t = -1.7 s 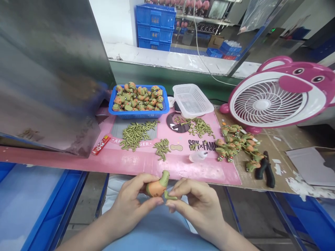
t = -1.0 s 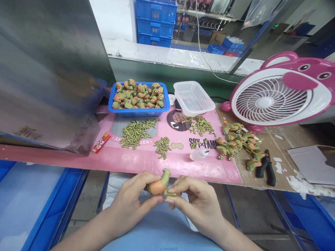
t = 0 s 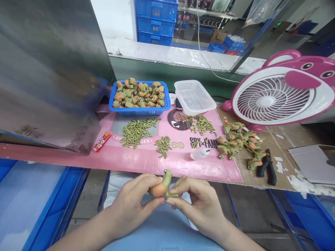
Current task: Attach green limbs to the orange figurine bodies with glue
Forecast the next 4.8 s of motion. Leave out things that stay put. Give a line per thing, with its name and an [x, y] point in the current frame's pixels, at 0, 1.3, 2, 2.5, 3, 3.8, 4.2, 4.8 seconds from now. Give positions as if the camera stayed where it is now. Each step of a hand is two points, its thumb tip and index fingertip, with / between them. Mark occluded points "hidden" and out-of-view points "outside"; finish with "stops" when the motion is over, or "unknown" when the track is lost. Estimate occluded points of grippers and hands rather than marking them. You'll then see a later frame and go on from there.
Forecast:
orange and green figurine: [161, 188] [163, 189] [163, 178] [159, 186] [160, 187] [158, 188] [157, 187] [156, 185]
clear glue bottle: [199, 154] [199, 154] [201, 152] [213, 169] [237, 232] [227, 231] [225, 232] [222, 225]
small green limb: [172, 195] [161, 178] [168, 168] [169, 178] [172, 181] [171, 182] [169, 181] [168, 180]
left hand: [163, 195]/[165, 187] [157, 185]/[162, 187] [162, 177]/[159, 168] [154, 176]/[160, 174] [156, 189]/[162, 174] [157, 190]/[161, 175] [156, 189]/[160, 175] [155, 186]/[158, 174]
right hand: [165, 197]/[172, 201] [170, 193]/[166, 184] [196, 157]/[205, 152] [209, 173]/[209, 160] outside/[225, 203] [226, 247]/[217, 202] [226, 242]/[214, 203] [222, 237]/[214, 200]

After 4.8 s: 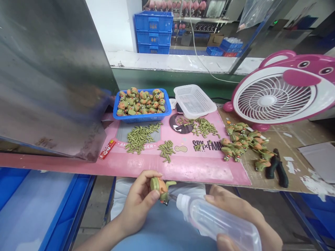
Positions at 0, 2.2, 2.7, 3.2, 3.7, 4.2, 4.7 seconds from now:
orange and green figurine: [160, 189] hidden hidden [160, 182] [181, 194] [181, 195] [178, 192]
clear glue bottle: [219, 222] [186, 157] stops
small green limb: [171, 183] hidden hidden [163, 175] hidden hidden hidden
small green limb: hidden hidden hidden [205, 142] [181, 180] [177, 179] [176, 178]
right hand: [224, 237]/[214, 200] [181, 164]/[183, 152] [199, 139]/[200, 137] [205, 139]/[204, 142] [185, 177]/[187, 176] [182, 178]/[187, 182] [183, 179]/[186, 186]

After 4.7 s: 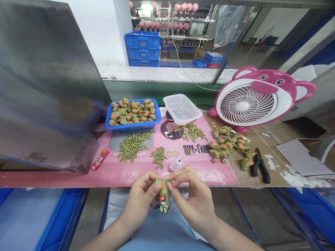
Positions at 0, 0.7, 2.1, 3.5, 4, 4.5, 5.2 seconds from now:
orange and green figurine: [163, 193] [162, 195] [203, 166] [209, 156] stops
clear glue bottle: [176, 165] [176, 165] [176, 165] [183, 163] [200, 176] [198, 216] [191, 213]
orange and green figurine: hidden hidden hidden [144, 122] [147, 183] [152, 193] [152, 194]
left hand: [163, 182]/[161, 186] [167, 189]/[164, 185] [159, 173]/[155, 162] [136, 117]/[142, 119] [152, 185]/[145, 167] [156, 201]/[155, 172] [157, 201]/[155, 172]
right hand: [171, 182]/[173, 189] [167, 185]/[167, 189] [203, 171]/[200, 167] [180, 166]/[181, 159] [202, 177]/[195, 167] [203, 231]/[193, 195] [193, 220]/[187, 201]

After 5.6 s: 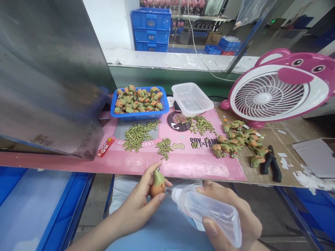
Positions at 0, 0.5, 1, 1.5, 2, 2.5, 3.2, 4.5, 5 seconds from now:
clear glue bottle: [206, 211] [207, 209] [203, 206] [199, 165] [201, 156] stops
orange and green figurine: [158, 184] [157, 184] [158, 184] [142, 170] [135, 172] [138, 177] [155, 183] [161, 190] [162, 189]
left hand: [161, 193]/[161, 164] [161, 193]/[162, 164] [161, 193]/[162, 164] [146, 170]/[142, 153] [141, 170]/[136, 157] [143, 177]/[138, 161] [159, 189]/[164, 159] [158, 199]/[172, 171] [159, 202]/[171, 171]
right hand: [207, 214]/[199, 195] [210, 214]/[203, 196] [205, 209]/[198, 194] [197, 170]/[199, 165] [194, 164]/[206, 157] [170, 158]/[165, 153] [165, 199]/[168, 199] [163, 198]/[167, 201] [163, 212]/[171, 205]

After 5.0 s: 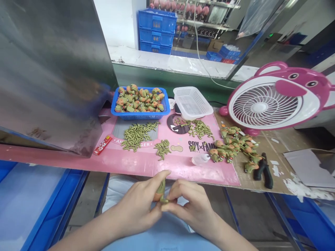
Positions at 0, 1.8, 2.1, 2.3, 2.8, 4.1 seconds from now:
clear glue bottle: [200, 160] hidden [212, 220] [210, 220] [208, 218] [210, 215]
small green limb: [164, 200] [159, 176] stops
left hand: [156, 203]/[170, 173] [152, 170]/[168, 185] [153, 173]/[169, 189] [153, 172]/[170, 190] [152, 171]/[169, 190] [153, 171]/[167, 190]

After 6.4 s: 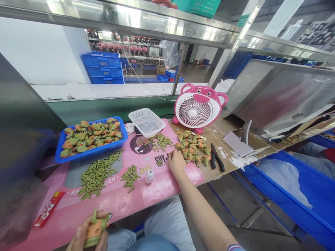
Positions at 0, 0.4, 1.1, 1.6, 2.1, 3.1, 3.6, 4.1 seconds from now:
orange and green figurine: hidden [110, 228] [112, 245] [117, 250] [116, 250] [121, 225] [175, 174] [178, 159]
small green limb: hidden [170, 157] [123, 228] [125, 232] [124, 231] hidden hidden hidden
right hand: [168, 154]/[171, 152] [168, 156]/[170, 153] [129, 220]/[121, 229] [131, 221]/[125, 233] [135, 221]/[125, 230] [129, 227]/[144, 230] [175, 177]/[174, 178] [146, 188]/[151, 175]

